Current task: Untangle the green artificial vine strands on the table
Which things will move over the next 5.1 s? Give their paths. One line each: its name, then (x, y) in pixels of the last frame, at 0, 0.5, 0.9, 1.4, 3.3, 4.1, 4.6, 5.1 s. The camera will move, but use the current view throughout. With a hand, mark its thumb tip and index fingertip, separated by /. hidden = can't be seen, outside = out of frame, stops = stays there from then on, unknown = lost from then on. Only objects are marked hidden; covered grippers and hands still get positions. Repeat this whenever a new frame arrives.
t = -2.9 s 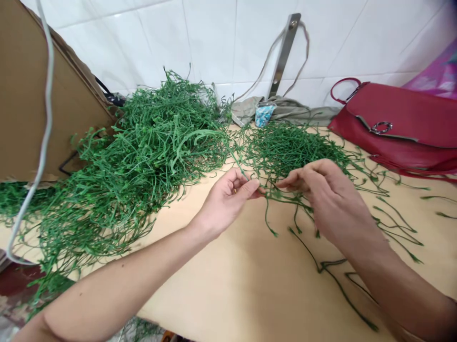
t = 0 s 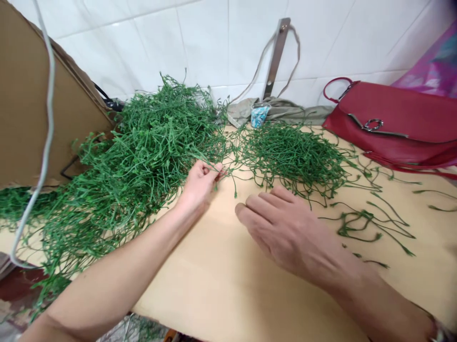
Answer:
green artificial vine sprig: (221, 171) (237, 181) (235, 179) (232, 179) hidden hidden hidden hidden
left hand: (234, 163)/(219, 171) (250, 176)/(238, 179) (258, 177)/(252, 182) (250, 170)/(239, 174) unknown
right hand: (252, 206)/(249, 216) (262, 182)/(261, 177) (265, 188)/(255, 189) (293, 168)/(280, 172) (323, 152)/(318, 142) (282, 205)/(284, 186) (277, 181)/(280, 170) (274, 179)/(279, 169)

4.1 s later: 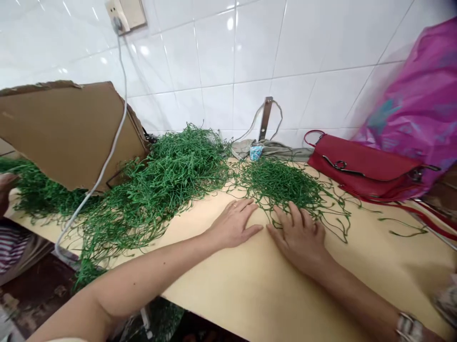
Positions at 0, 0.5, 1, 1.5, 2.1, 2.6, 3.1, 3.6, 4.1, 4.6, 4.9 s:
tangled bunch of green vine strands: hidden hidden hidden hidden (215, 164) (216, 135) (236, 169) (262, 214) (270, 233) (271, 226) (272, 227)
left hand: (263, 227)/(259, 206) (268, 210)/(261, 196) (262, 203)/(258, 198) (216, 180)/(217, 171) (223, 168)/(220, 161) (218, 133)/(216, 138) unknown
right hand: (271, 222)/(275, 209) (268, 203)/(272, 195) (266, 201)/(271, 194) (267, 202)/(273, 196) (265, 203)/(267, 194) (265, 201)/(268, 192) (270, 194)/(269, 185) (282, 189)/(273, 188) (258, 219)/(254, 218) (264, 203)/(266, 198) (264, 202)/(264, 203)

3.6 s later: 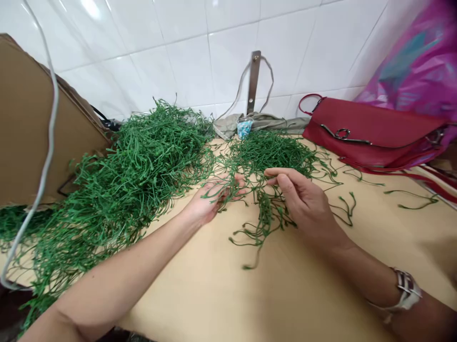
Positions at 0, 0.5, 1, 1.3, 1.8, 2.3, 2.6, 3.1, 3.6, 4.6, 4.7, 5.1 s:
tangled bunch of green vine strands: (256, 207) (267, 230) (268, 224) (270, 224) (266, 213) (269, 228) (253, 223) (251, 209) (255, 205) (261, 206) (261, 210) (262, 212)
left hand: (234, 176)/(240, 178) (231, 176)/(234, 174) (249, 194)/(243, 190) (255, 198)/(251, 194) (223, 165)/(232, 167) (254, 201)/(248, 190) (234, 179)/(226, 176) (239, 177)/(226, 177) (255, 198)/(235, 191) (255, 197)/(244, 200) (254, 195)/(243, 200) (260, 200)/(246, 204)
right hand: (279, 175)/(267, 174) (251, 214)/(247, 213) (258, 196)/(259, 188) (257, 193)/(258, 194) (272, 179)/(275, 178) (262, 189)/(271, 185) (246, 210)/(249, 196) (255, 199)/(261, 210) (259, 193)/(255, 187) (261, 193)/(258, 196) (261, 192)/(259, 194) (266, 193)/(264, 196)

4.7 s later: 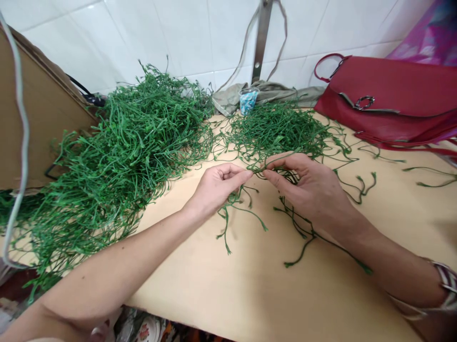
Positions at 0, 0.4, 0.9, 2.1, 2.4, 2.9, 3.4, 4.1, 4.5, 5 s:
tangled bunch of green vine strands: (266, 190) (266, 192) (283, 211) (270, 210) (264, 218) (261, 214) (265, 219) (267, 228) (271, 228) (270, 229)
left hand: (259, 173)/(246, 180) (265, 179)/(250, 184) (262, 180)/(249, 185) (263, 185)/(254, 190) (256, 175)/(245, 179) (256, 176)/(251, 175) (251, 178)/(246, 181) (254, 184)/(255, 188) (258, 180)/(258, 184) (251, 181)/(252, 188)
right hand: (267, 171)/(264, 173) (273, 172)/(270, 175) (340, 126)/(337, 120) (284, 151)/(296, 155) (325, 140)/(329, 120) (271, 168)/(258, 161) (295, 149)/(281, 144) (265, 180)/(263, 184) (276, 173)/(275, 184) (335, 132)/(334, 133)

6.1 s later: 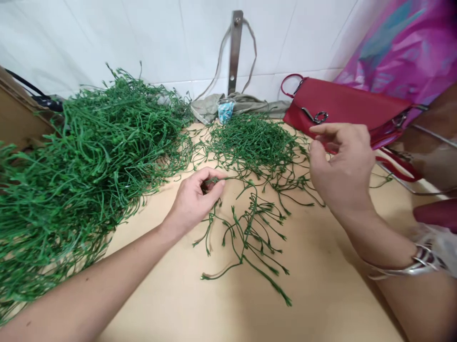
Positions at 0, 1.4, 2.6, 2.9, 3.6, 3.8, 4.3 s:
tangled bunch of green vine strands: (246, 226) (248, 215) (247, 216) (247, 220) (251, 220) (252, 221) (253, 222)
left hand: (223, 183)/(226, 182) (231, 183)/(225, 188) (243, 152)/(246, 150) (245, 160)/(248, 163) (250, 163)/(246, 176) (252, 160)/(245, 179) (239, 144)/(242, 156)
right hand: (318, 141)/(307, 132) (262, 170)/(257, 170) (257, 168)/(255, 166) (257, 166)/(258, 145) (265, 163)/(263, 172) (266, 158)/(265, 170) (292, 145)/(288, 148)

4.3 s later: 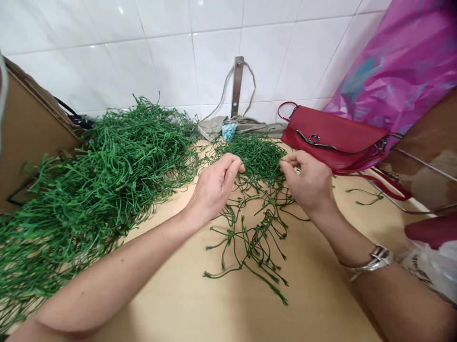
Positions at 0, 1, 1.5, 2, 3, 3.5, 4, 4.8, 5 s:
tangled bunch of green vine strands: (251, 231) (247, 211) (242, 198) (245, 194) (247, 201) (242, 203) (244, 204) (243, 209) (243, 209)
left hand: (239, 163)/(242, 173) (244, 176)/(240, 186) (231, 164)/(227, 175) (223, 160)/(220, 156) (249, 183)/(240, 194) (249, 187)/(239, 195) (251, 182)/(244, 193) (248, 191)/(245, 199) (250, 190)/(247, 199)
right hand: (286, 163)/(283, 166) (267, 178)/(252, 191) (254, 187)/(257, 194) (258, 184)/(260, 182) (291, 158)/(289, 154) (253, 183)/(257, 189) (294, 165)/(286, 157) (256, 190)/(255, 190) (265, 183)/(265, 181)

